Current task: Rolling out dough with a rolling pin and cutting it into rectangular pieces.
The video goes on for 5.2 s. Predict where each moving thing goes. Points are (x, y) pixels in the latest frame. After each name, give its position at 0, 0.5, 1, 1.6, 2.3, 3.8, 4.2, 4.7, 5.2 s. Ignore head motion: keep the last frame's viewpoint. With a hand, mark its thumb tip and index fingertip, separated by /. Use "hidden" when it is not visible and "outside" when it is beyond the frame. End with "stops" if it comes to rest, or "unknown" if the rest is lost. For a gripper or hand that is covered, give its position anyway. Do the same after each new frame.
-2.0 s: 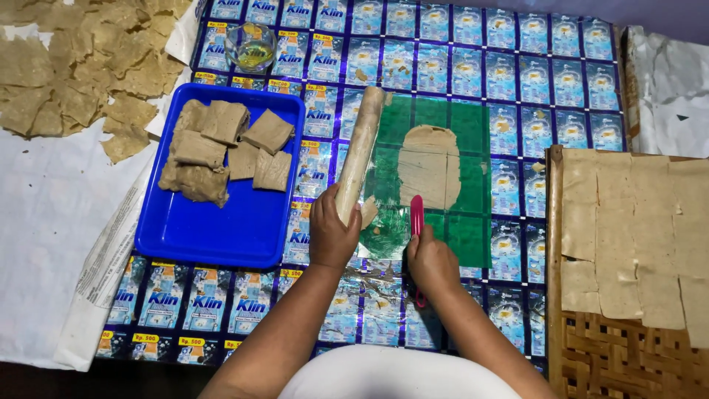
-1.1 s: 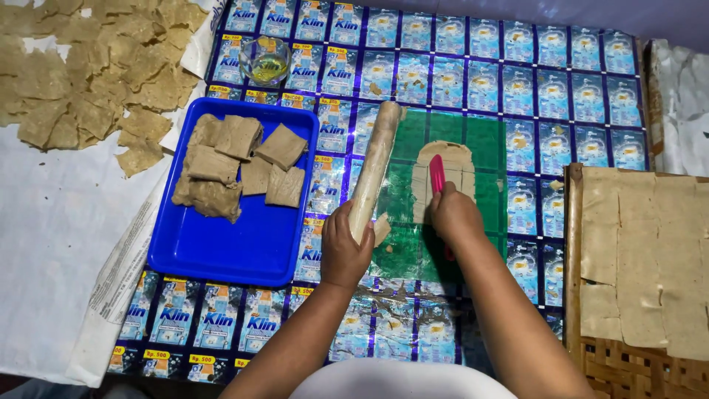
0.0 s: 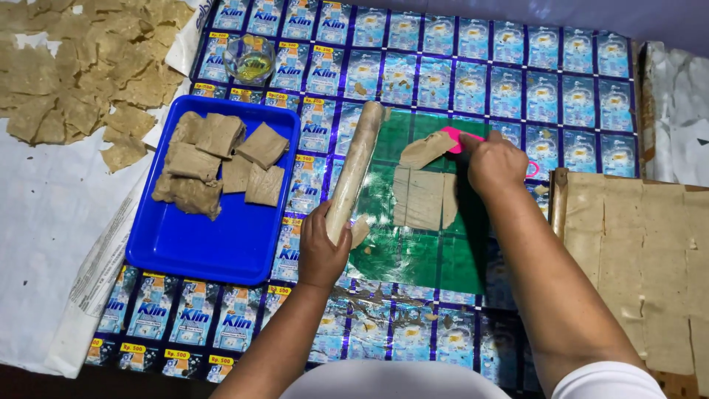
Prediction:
wooden rolling pin: (353, 174) (352, 174) (354, 176) (354, 178) (356, 179) (379, 180) stops
pink plastic spatula: (472, 145) (492, 155) (450, 171) (484, 131) (475, 198) (431, 216) (478, 221) (492, 227) (492, 227)
thin rectangular dough sheet: (425, 199) (425, 199) (425, 199) (425, 199) (425, 199) (412, 207) (410, 220) (498, 295) (646, 381)
narrow curved dough scrap: (449, 201) (449, 201) (449, 206) (465, 168) (460, 204) (500, 181) stops
left hand: (347, 225)/(330, 203) (346, 224)/(330, 203) (346, 226)/(331, 205) (348, 226)/(332, 205) (348, 228)/(334, 207) (376, 182)/(410, 189) (373, 189)/(395, 200) (458, 237)/(471, 253) (571, 299)/(570, 311)
right hand: (478, 152)/(461, 144) (493, 167)/(499, 171) (452, 193)/(461, 169) (482, 158)/(492, 145) (463, 217)/(482, 208) (451, 245)/(438, 216) (477, 250)/(489, 229) (558, 275)/(505, 264) (683, 376)/(630, 342)

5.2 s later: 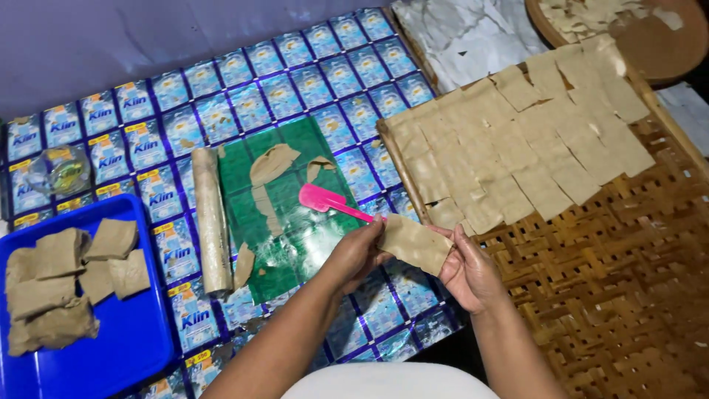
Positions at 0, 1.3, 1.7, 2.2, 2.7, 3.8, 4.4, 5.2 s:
pink plastic spatula: (335, 204) (335, 204) (335, 204) (335, 204) (335, 204) (216, 253) (133, 202) (291, 129)
thin rectangular dough sheet: (417, 244) (672, 113) (674, 112) (666, 114) (648, 95) hidden hidden hidden
folded square dough piece: (112, 239) (112, 239) (112, 239) (112, 239) (112, 239) (112, 239) (123, 231) (258, 161)
left hand: (377, 220)/(390, 229) (396, 245)/(380, 219) (395, 243)/(379, 216) (395, 242)/(381, 216) (387, 235)/(377, 209) (162, 324)/(127, 312) (176, 325)/(152, 314) (195, 321)/(148, 301)
right hand: (461, 228)/(432, 226) outside/(689, 109) outside/(689, 106) outside/(686, 114) (459, 145)/(461, 147) (218, 279)/(214, 269) (135, 225)/(150, 222) (268, 157)/(273, 147)

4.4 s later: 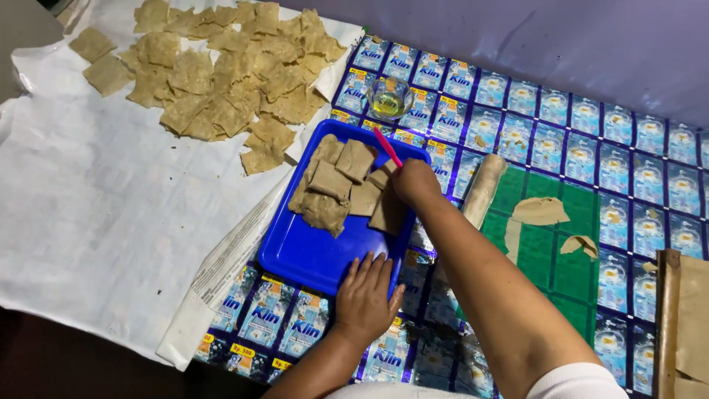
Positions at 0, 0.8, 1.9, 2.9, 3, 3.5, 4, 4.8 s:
wooden rolling pin: (474, 208) (474, 208) (459, 213) (454, 213) (447, 206) (555, 233) (535, 205) (531, 215)
pink plastic spatula: (390, 150) (585, 188) (618, 263) (620, 325) (609, 330) (648, 326) stops
folded square dough piece: (388, 174) (537, 198) (540, 212) stops
left hand: (401, 285)/(388, 261) (421, 296)/(414, 258) (468, 282)/(476, 274) (515, 218)/(526, 180) (473, 222)/(450, 182) (534, 245)/(557, 219) (556, 186)/(531, 180) (528, 179)/(511, 156)
right hand: (398, 176)/(404, 179) (549, 201)/(557, 195) (613, 276)/(604, 271) (618, 349)/(617, 322) (609, 355)/(608, 328) (628, 223)/(628, 213) (569, 193)/(567, 200) (583, 200)/(592, 181)

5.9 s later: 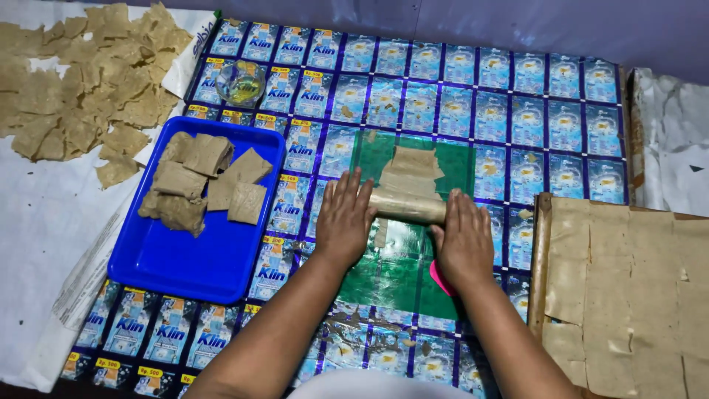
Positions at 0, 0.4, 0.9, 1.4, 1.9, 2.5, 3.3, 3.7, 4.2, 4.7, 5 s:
wooden rolling pin: (405, 205) (401, 197) (406, 183) (401, 215) (403, 194) (399, 204) (400, 231) (398, 233) (385, 251) (385, 257) (409, 260)
pink plastic spatula: (442, 282) (442, 282) (442, 282) (442, 282) (442, 282) (442, 282) (442, 282) (442, 282) (479, 318) (500, 334) (500, 334)
left hand: (377, 209)/(370, 181) (376, 189)/(365, 165) (376, 157)/(373, 135) (368, 229)/(366, 199) (380, 181)/(371, 158) (370, 197)/(368, 182) (370, 228)/(370, 202) (371, 214)/(368, 191) (346, 250)/(350, 226) (386, 262)/(398, 223) (426, 236)/(439, 215)
right hand: (431, 228)/(452, 194) (425, 206)/(449, 175) (433, 160)/(450, 141) (429, 238)/(450, 206) (427, 189)/(454, 161) (428, 209)/(444, 184) (433, 240)/(450, 208) (428, 218)/(439, 193) (469, 299)/(481, 271) (396, 308)/(410, 270) (420, 305)/(442, 277)

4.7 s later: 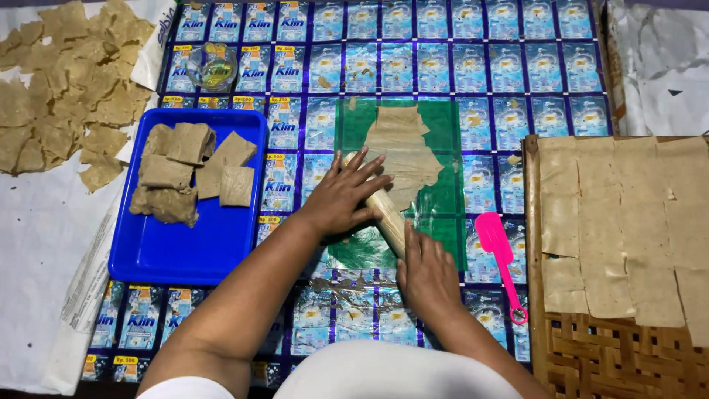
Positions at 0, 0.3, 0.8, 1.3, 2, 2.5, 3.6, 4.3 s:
wooden rolling pin: (383, 213) (406, 214) (404, 180) (390, 204) (391, 150) (389, 177) (383, 148) (384, 193)
left hand: (385, 217)/(391, 179) (420, 187)/(429, 166) (379, 161)/(378, 138) (360, 209)/(356, 180) (361, 91)/(343, 72) (359, 166)/(351, 144) (354, 96)/(336, 79) (352, 197)/(346, 170)
right hand: (401, 261)/(409, 222) (423, 255)/(441, 227) (440, 199)/(434, 167) (417, 239)/(431, 197) (407, 105)/(426, 79) (414, 173)/(428, 143) (403, 101)/(417, 78) (409, 205)/(421, 169)

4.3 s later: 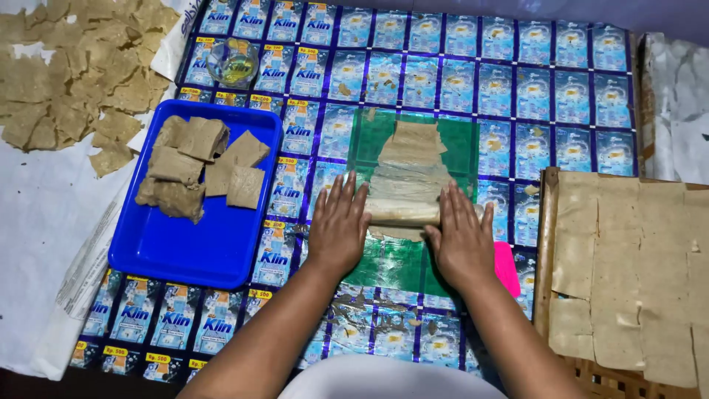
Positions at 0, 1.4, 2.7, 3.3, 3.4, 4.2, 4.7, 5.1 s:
wooden rolling pin: (402, 213) (408, 164) (342, 169) (346, 188) (353, 198) (391, 184) (392, 180) (396, 185)
pink plastic spatula: (508, 277) hidden (487, 306) (494, 286) (487, 287) hidden hidden (493, 250)
left hand: (369, 214)/(365, 184) (383, 115)/(369, 96) (335, 222)/(317, 194) (319, 228)/(313, 205) (314, 234)/(313, 211) (360, 157)/(355, 136) (364, 158)/(358, 138) (367, 172)/(360, 146)
right hand: (426, 227)/(443, 192) (434, 124)/(449, 99) (492, 313)/(498, 293) (492, 298)/(511, 277) (488, 289)/(512, 261) (420, 162)/(437, 135) (418, 165)/(439, 138) (419, 187)/(446, 153)

